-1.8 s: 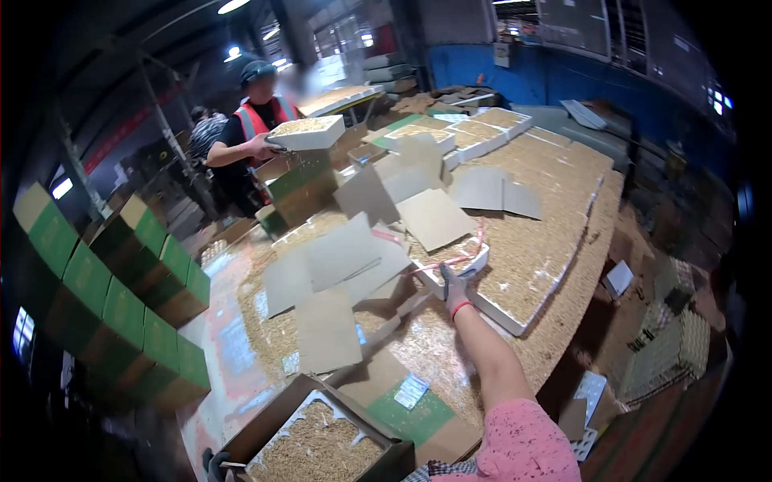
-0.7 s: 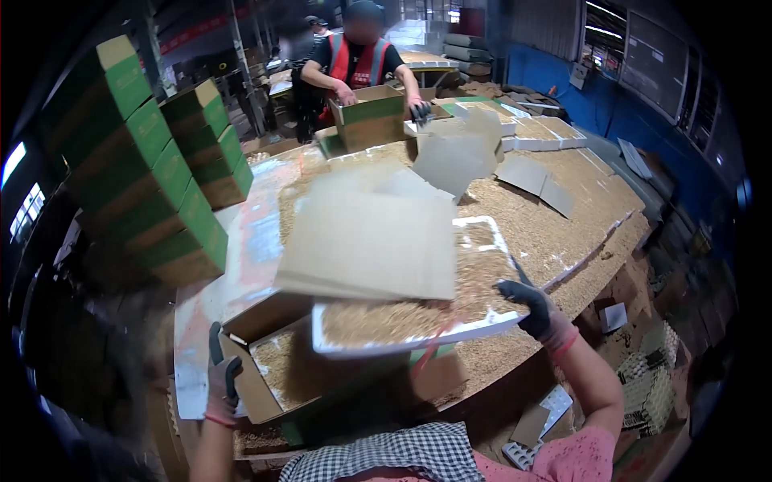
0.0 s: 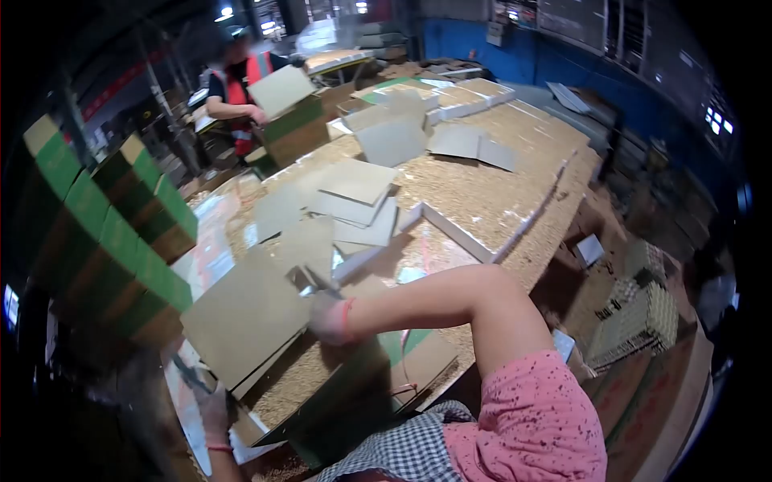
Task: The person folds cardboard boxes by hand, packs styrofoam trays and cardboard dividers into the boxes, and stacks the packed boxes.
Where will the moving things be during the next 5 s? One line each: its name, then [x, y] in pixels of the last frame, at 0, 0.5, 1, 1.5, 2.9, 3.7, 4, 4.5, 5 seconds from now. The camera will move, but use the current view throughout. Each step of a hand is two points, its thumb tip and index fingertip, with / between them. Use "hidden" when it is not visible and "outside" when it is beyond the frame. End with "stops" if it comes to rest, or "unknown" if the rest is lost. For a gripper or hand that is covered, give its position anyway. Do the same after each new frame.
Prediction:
green and brown cardboard box: [308, 386] [296, 367] [296, 367] [296, 367] [296, 367] [292, 373] [179, 388] [153, 390] [177, 333]
green and brown cardboard box: [410, 349] [410, 349] [410, 349] [410, 349] [410, 349] [410, 349] [410, 349] [410, 349] [330, 370]
husk-filled white foam tray: [289, 368] [303, 355] [303, 355] [303, 355] hidden hidden hidden hidden hidden
cardboard divider sheets: [247, 319] [246, 301] [134, 283] [335, 305] [288, 363] [292, 374] [185, 405] [157, 398] [175, 337]
small printed packet: hidden [412, 281] [255, 373] hidden hidden hidden hidden hidden hidden
red plastic strap: [405, 355] [405, 355] [400, 337] [495, 395] hidden hidden hidden hidden hidden
left hand: [216, 376]/[184, 352] [242, 363]/[228, 321] [178, 356]/[168, 340] [289, 353]/[285, 350] [292, 408]/[256, 352] [279, 418]/[259, 402] [192, 449]/[196, 437] [169, 439]/[174, 436] [250, 403]/[244, 399]
right hand: [334, 331]/[329, 323] [415, 281]/[419, 276] [379, 286]/[366, 263] [535, 373]/[526, 360] [329, 355]/[279, 340] [355, 329]/[354, 319] [224, 360]/[228, 359] [178, 365]/[183, 360] [384, 298]/[391, 281]

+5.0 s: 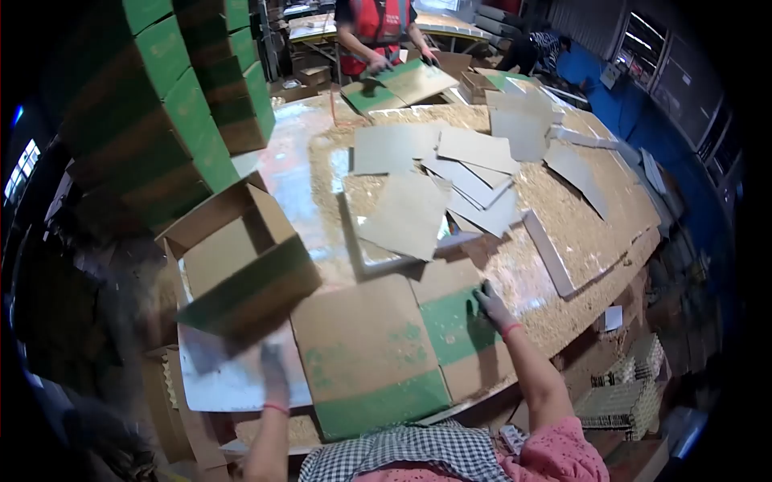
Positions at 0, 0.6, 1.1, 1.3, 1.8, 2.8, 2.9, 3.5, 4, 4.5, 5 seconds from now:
green and brown cardboard box: [392, 343] [469, 288] [484, 333] [505, 340] [549, 328] [440, 315] [453, 297] [416, 316] [410, 291] [400, 286] [401, 304]
husk-filled white foam tray: hidden hidden hidden hidden hidden hidden hidden hidden [492, 175] [491, 193] [526, 199]
left hand: [275, 346]/[267, 338] [363, 342]/[318, 289] [379, 302]/[356, 283] [342, 281]/[343, 240] [552, 336]/[585, 306] [393, 337]/[375, 271] [357, 338]/[348, 301] [318, 338]/[300, 308] [335, 275]/[328, 269] [318, 278]/[313, 268] [311, 297]/[308, 277]
right hand: [475, 289]/[484, 274] [517, 227]/[513, 202] [539, 339]/[539, 324] [587, 327]/[569, 315] [528, 161]/[544, 131] [523, 332]/[505, 322] [553, 334]/[531, 301] [419, 355]/[396, 334] [526, 182]/[526, 177] [499, 202]/[512, 213] [569, 216]/[548, 217]

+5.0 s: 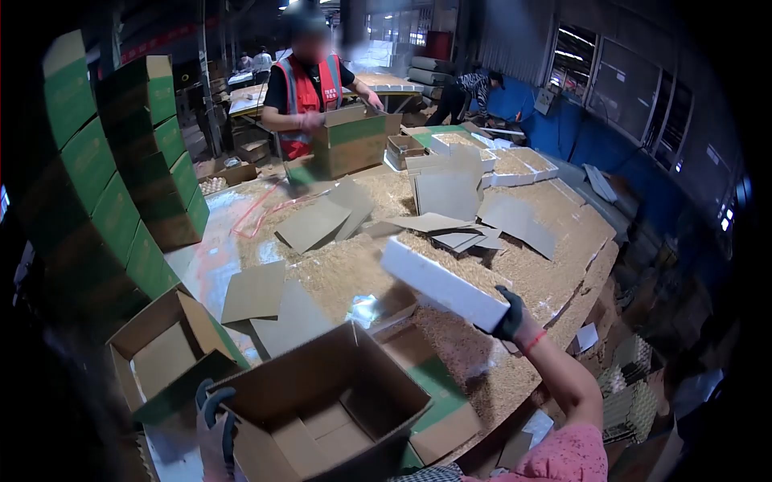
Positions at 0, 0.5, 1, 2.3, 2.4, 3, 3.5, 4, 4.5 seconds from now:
green and brown cardboard box: [320, 410] [370, 467] [348, 437] [308, 414] [307, 417] [351, 472] [297, 432] [299, 427] [296, 436]
husk-filled white foam tray: [446, 280] [392, 388] [320, 430] [313, 426] [313, 426] [313, 426] hidden hidden hidden
husk-filled white foam tray: hidden hidden hidden [406, 287] [391, 271] [358, 380] [280, 423] [297, 442] [297, 442]
small printed packet: hidden hidden hidden [428, 331] [428, 331] hidden hidden [414, 337] [255, 316]
left hand: [231, 412]/[228, 393] [263, 402]/[265, 365] [236, 448]/[230, 416] [228, 437]/[205, 411] [226, 442]/[202, 416] [217, 421]/[219, 389] [197, 432]/[200, 416] [349, 407]/[340, 399] [266, 321]/[261, 317]
right hand: [497, 286]/[475, 290] [505, 350]/[480, 325] [345, 406]/[342, 391] [446, 296]/[440, 292] [436, 277]/[423, 281] [428, 315]/[403, 302] [334, 385]/[322, 364] [404, 313]/[408, 316] [342, 288]/[336, 280]

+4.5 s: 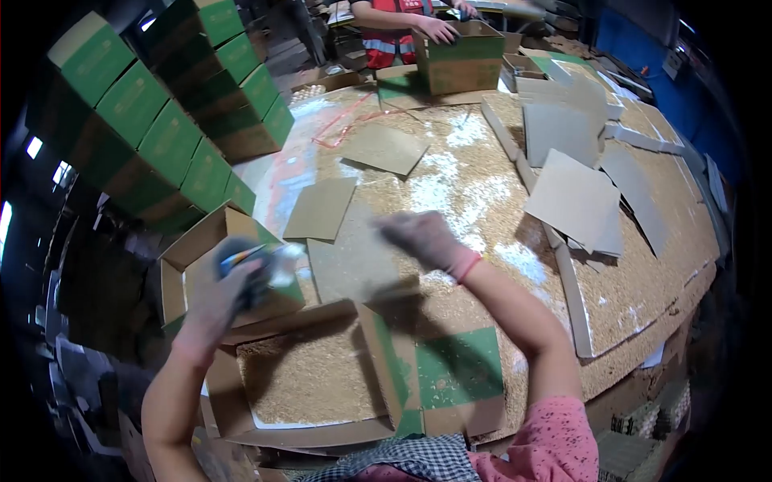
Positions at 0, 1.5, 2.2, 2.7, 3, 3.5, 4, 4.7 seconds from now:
green and brown cardboard box: [308, 376] [308, 376] [308, 376] [321, 361] [194, 211] [155, 254] [191, 255] [176, 254]
green and brown cardboard box: [446, 368] [446, 368] [446, 368] [446, 368] [446, 368] [446, 368] [446, 368] [403, 339]
cardboard divider sheet: [352, 259] [253, 361] [255, 404] [305, 385] [166, 236] [116, 247] [154, 258] [149, 253]
small printed packet: [247, 265] hidden [276, 414] [293, 390] [200, 286] [183, 277] [175, 273] hidden
left hand: [260, 272]/[262, 264] [299, 432]/[297, 397] [262, 423]/[262, 400] [237, 400]/[248, 382] [135, 324]/[132, 294] [102, 326]/[98, 302] [199, 330]/[193, 318] [260, 343]/[261, 327]
right hand: [399, 229]/[394, 217] [275, 310]/[284, 251] [316, 413]/[284, 389] [421, 338]/[433, 321] [313, 239]/[327, 207] [234, 232]/[240, 213] [254, 266]/[255, 245] [530, 281]/[532, 254]

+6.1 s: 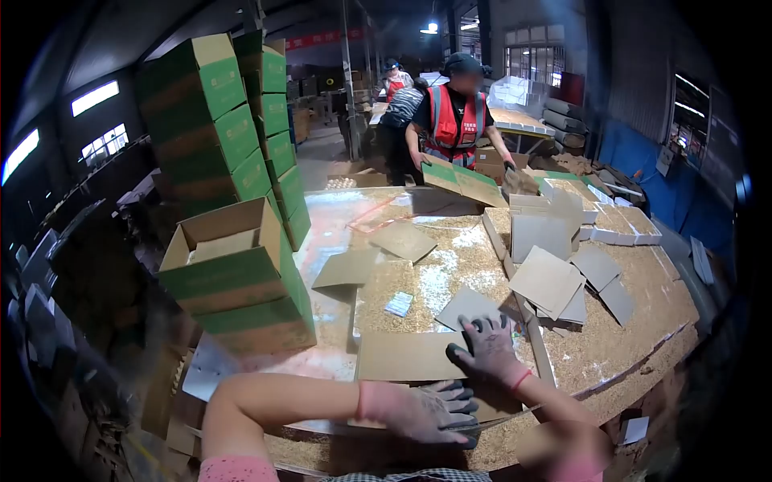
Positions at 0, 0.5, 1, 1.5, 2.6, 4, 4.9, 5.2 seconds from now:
green and brown cardboard box: [416, 380] [413, 355] [346, 372] [329, 371] [317, 384] [381, 377] [378, 375] [370, 377]
husk-filled white foam tray: [396, 299] [396, 299] [396, 299] [396, 299] [479, 327] [368, 365] [323, 390] [323, 390]
left hand: [454, 430]/[476, 409] [342, 370]/[348, 337] [262, 392]/[272, 385] [267, 353]/[257, 343] [244, 387]/[247, 362] [303, 370]/[299, 342] [429, 378]/[421, 367] [414, 377]/[417, 371]
right hand: [460, 334]/[469, 302] [493, 386]/[481, 369] [276, 408]/[268, 391] [383, 230]/[383, 228] [532, 345]/[529, 332] [423, 348]/[428, 341] [571, 384]/[586, 393] [580, 377]/[581, 378]

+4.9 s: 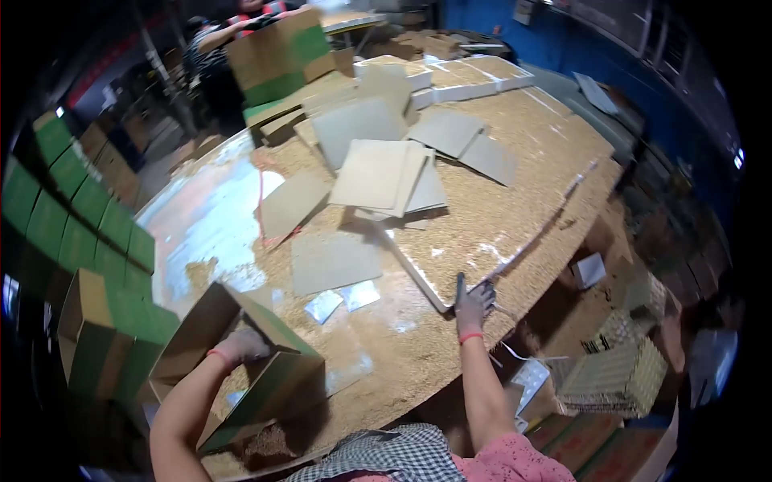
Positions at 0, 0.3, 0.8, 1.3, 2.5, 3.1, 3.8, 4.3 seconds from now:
green and brown cardboard box: [235, 368] [233, 372] [223, 393] [197, 369] [207, 369] [206, 370] [211, 365] [191, 372]
husk-filled white foam tray: [446, 259] [442, 251] [250, 337] [201, 369] [207, 380] hidden hidden hidden
cardboard divider sheet: hidden hidden hidden hidden [99, 447] [208, 381] [219, 372] [199, 379]
small printed packet: [359, 294] [359, 294] [359, 294] [359, 294] [359, 294] [359, 294] [369, 292] [188, 386]
white plastic strap: [513, 352] [488, 363] [399, 391] [338, 380] [299, 280] [325, 413] [325, 413] [310, 370]
left hand: [275, 351]/[269, 340] [263, 355]/[266, 346] [171, 403]/[144, 372] [153, 402]/[130, 367] [123, 461]/[116, 451] [181, 400]/[159, 373] [212, 385]/[207, 359] [156, 405]/[142, 382]
right hand: [461, 282]/[489, 282] [464, 273]/[473, 269] [356, 313]/[347, 285] [252, 342]/[257, 337] [239, 194]/[218, 188] [279, 287]/[269, 275] [366, 312]/[363, 297] [238, 310]/[232, 302]

